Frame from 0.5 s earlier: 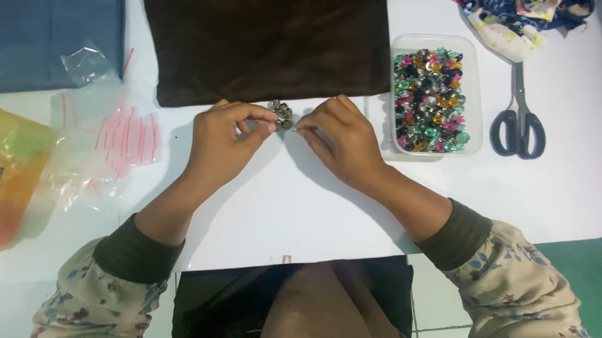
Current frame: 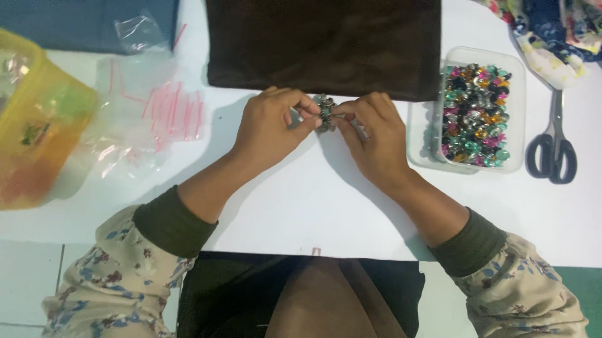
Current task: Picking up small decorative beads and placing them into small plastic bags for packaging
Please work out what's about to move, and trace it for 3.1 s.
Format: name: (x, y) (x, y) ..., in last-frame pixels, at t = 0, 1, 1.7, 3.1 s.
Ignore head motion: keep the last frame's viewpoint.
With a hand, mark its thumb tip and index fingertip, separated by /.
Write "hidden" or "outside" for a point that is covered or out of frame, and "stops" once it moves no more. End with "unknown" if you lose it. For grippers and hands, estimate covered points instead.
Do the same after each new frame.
small clear zip bag: hidden hidden (141, 77) (263, 54)
left hand: (315, 121)/(316, 114) (148, 105)/(132, 42) (131, 77)/(126, 56) (273, 77)/(254, 82)
right hand: (336, 115)/(336, 112) (173, 83)/(167, 82) (152, 68)/(150, 70) (262, 76)/(267, 63)

